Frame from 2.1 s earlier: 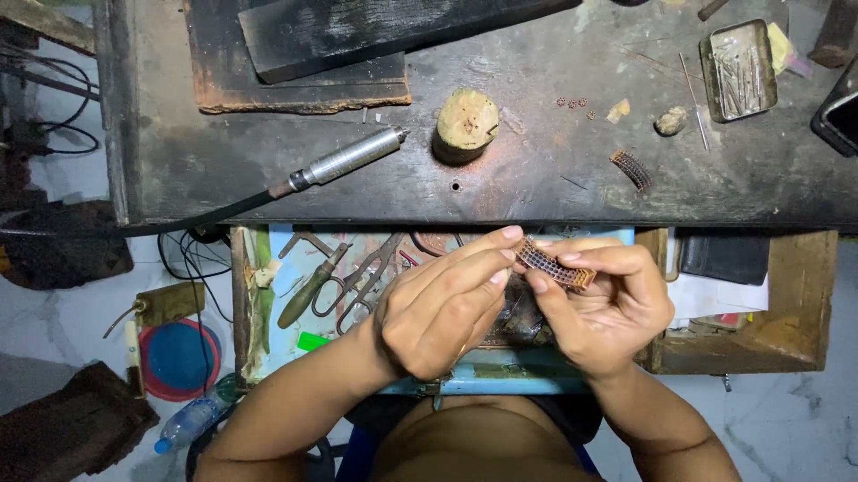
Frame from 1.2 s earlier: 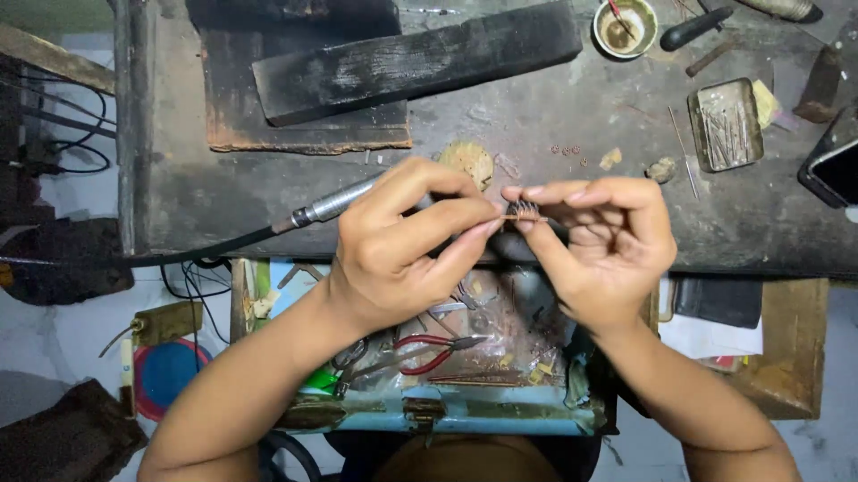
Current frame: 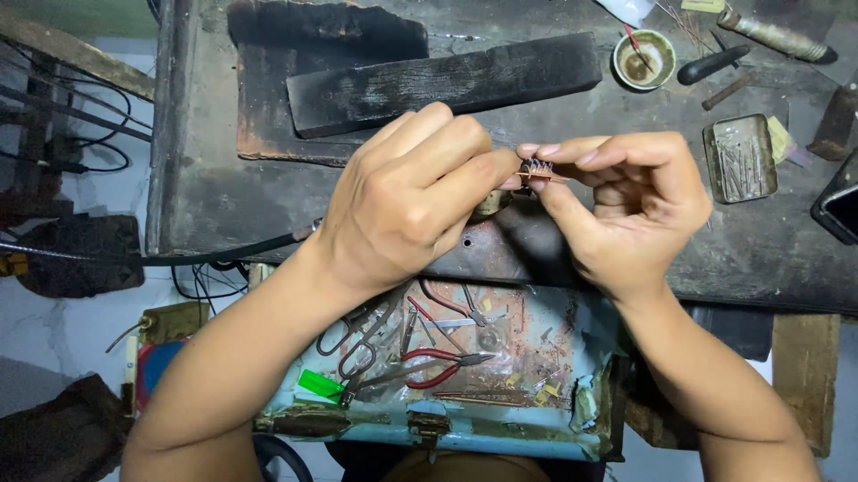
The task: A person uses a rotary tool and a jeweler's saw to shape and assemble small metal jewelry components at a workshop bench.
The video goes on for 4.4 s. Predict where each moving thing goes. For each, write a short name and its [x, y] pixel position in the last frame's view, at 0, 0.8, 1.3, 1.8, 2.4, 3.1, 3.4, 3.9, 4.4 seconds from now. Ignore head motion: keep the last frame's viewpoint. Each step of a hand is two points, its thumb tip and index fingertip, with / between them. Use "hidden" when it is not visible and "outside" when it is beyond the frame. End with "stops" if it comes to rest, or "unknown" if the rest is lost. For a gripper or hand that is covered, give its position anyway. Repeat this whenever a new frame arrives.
curved copper lattice bracelet link: [535, 174] [541, 165] [543, 160] [548, 155] [539, 193] [514, 234] [512, 236] [526, 242] [582, 210]
long thin copper wire: [516, 174] [500, 154] [502, 146] [510, 138] [504, 180] [481, 231] [478, 232] [452, 233] [449, 209]
left hand: [510, 174]/[511, 165] [513, 445]/[484, 382] unknown
right hand: [543, 182]/[601, 163] [550, 172]/[611, 150] [550, 166]/[614, 144] [553, 161]/[617, 139] [546, 197]/[598, 173] [521, 243]/[559, 220] [510, 234]/[546, 215] [526, 231]/[545, 187] [588, 201]/[593, 181]

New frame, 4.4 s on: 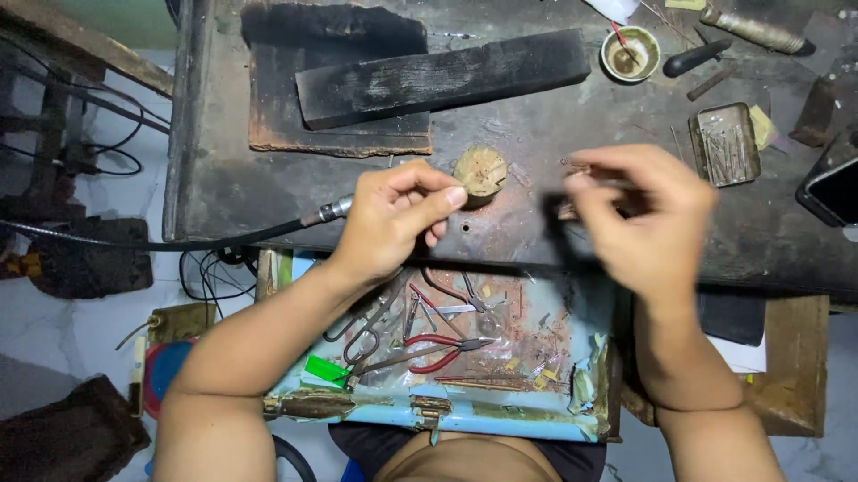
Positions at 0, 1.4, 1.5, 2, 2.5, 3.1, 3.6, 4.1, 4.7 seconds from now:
curved copper lattice bracelet link: [572, 191] [522, 213] stops
long thin copper wire: [449, 194] [497, 252] [500, 253] [502, 255] [502, 238] [502, 254] [499, 251] [490, 261] [498, 252]
left hand: [457, 199]/[458, 196] [502, 258]/[502, 251] [502, 259]/[502, 254] [501, 261]/[504, 254] [495, 252]/[502, 246] [496, 250]/[509, 242] [497, 245]/[512, 240] [493, 259]/[500, 257] [493, 257]/[497, 254]
right hand: [578, 183]/[581, 163] [515, 237]/[520, 235] [516, 238]/[519, 237] [515, 238]/[522, 244] [510, 235]/[511, 219] [516, 239]/[524, 241] [524, 224]/[532, 222] [591, 189]/[595, 164] [519, 228]/[522, 210]

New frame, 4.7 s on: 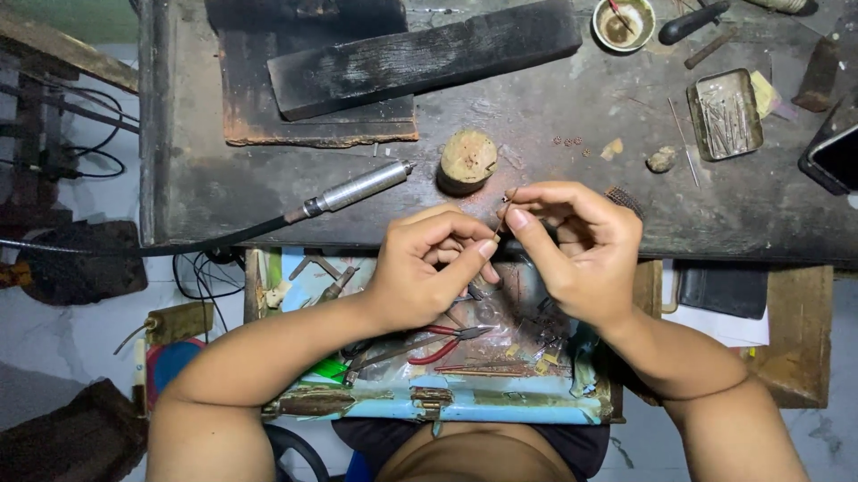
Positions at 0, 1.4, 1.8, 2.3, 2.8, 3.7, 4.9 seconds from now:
curved copper lattice bracelet link: [513, 195] [513, 195] [513, 195] [513, 195] [513, 195] [513, 195] [532, 287]
long thin copper wire: [492, 244] [431, 292] [394, 240] [394, 232] [394, 220] stops
short copper wire pin: hidden hidden hidden hidden [506, 292] hidden [528, 283]
left hand: [487, 249]/[491, 246] [440, 273]/[452, 253] [402, 248]/[418, 232] [391, 239]/[403, 235] [459, 278]/[466, 272] [455, 264]/[464, 260] [518, 291]/[519, 278]
right hand: [513, 218]/[515, 197] [609, 243]/[618, 219] [691, 232]/[707, 208] [581, 317]/[582, 304] [520, 305]/[520, 290] [530, 225]/[535, 202] [538, 291]/[540, 277]

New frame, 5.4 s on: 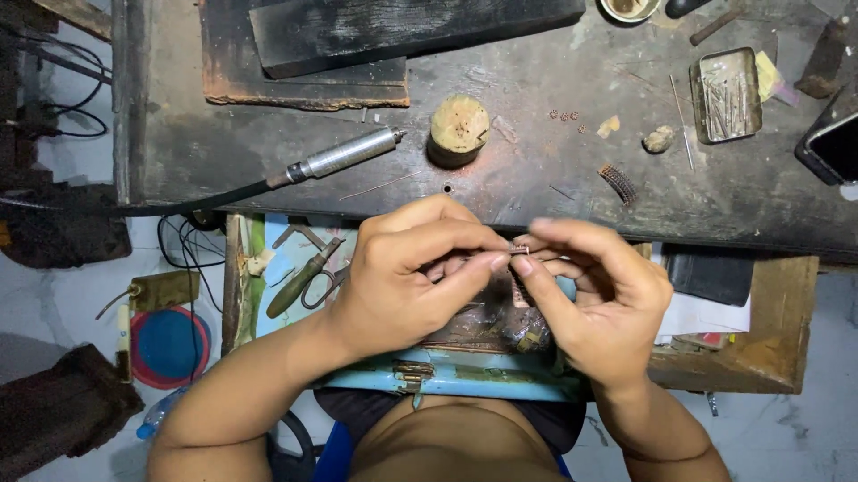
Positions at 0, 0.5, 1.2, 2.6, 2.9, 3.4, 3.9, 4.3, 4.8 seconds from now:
curved copper lattice bracelet link: [519, 274] [488, 250] [472, 243] [472, 255] stops
short copper wire pin: [517, 250] [495, 225] [497, 220] [490, 233] stops
left hand: [491, 263]/[500, 247] [474, 246]/[478, 229] [479, 240]/[477, 202] [473, 247]/[474, 220] [472, 248]/[475, 222] [473, 252]/[472, 229] stops
right hand: [519, 265]/[536, 232] [507, 236]/[511, 211] [510, 221]/[514, 208] [498, 229]/[492, 238] stops

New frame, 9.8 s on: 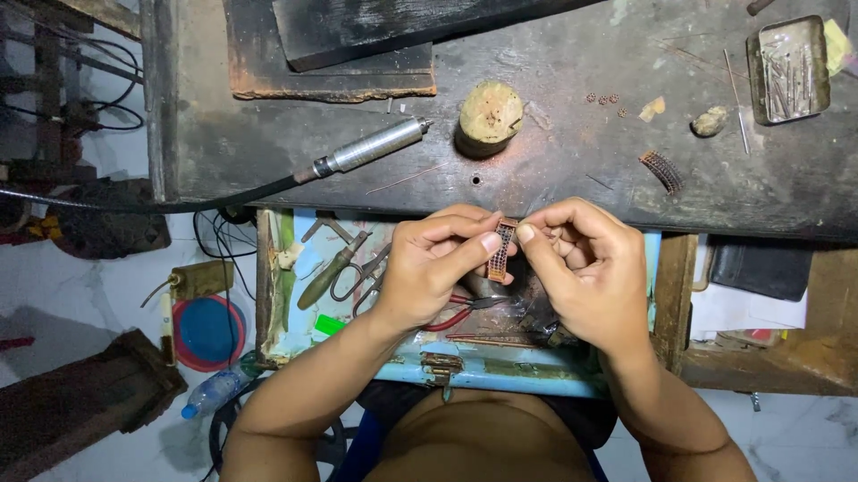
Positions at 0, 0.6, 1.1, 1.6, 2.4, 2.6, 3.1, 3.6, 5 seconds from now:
curved copper lattice bracelet link: [500, 249] [500, 248] [501, 249] [501, 248] [487, 194] [487, 194] [487, 194] [487, 194] [505, 189]
short copper wire pin: [519, 224] [519, 223] [518, 222] [519, 222] [527, 152] [513, 149] [504, 142] [509, 142] [551, 179]
jeweler's saw with wooden handle: [347, 241] [347, 241] [347, 241] [347, 241] [347, 241] [347, 254] [445, 208] [516, 182] [442, 274]
left hand: [502, 242]/[504, 226] [504, 241]/[506, 226] [503, 240]/[505, 226] [503, 240]/[505, 226] [354, 277]/[336, 262] [347, 298]/[348, 280] [427, 301]/[441, 272] [475, 227]/[485, 183] [501, 203]/[502, 187]
right hand: [521, 232]/[517, 229] [521, 231]/[517, 228] [519, 230]/[516, 229] [522, 230]/[518, 227] [550, 162]/[548, 160] [529, 158]/[528, 155] [520, 153]/[517, 151] [518, 150]/[520, 151] [564, 194]/[565, 185]

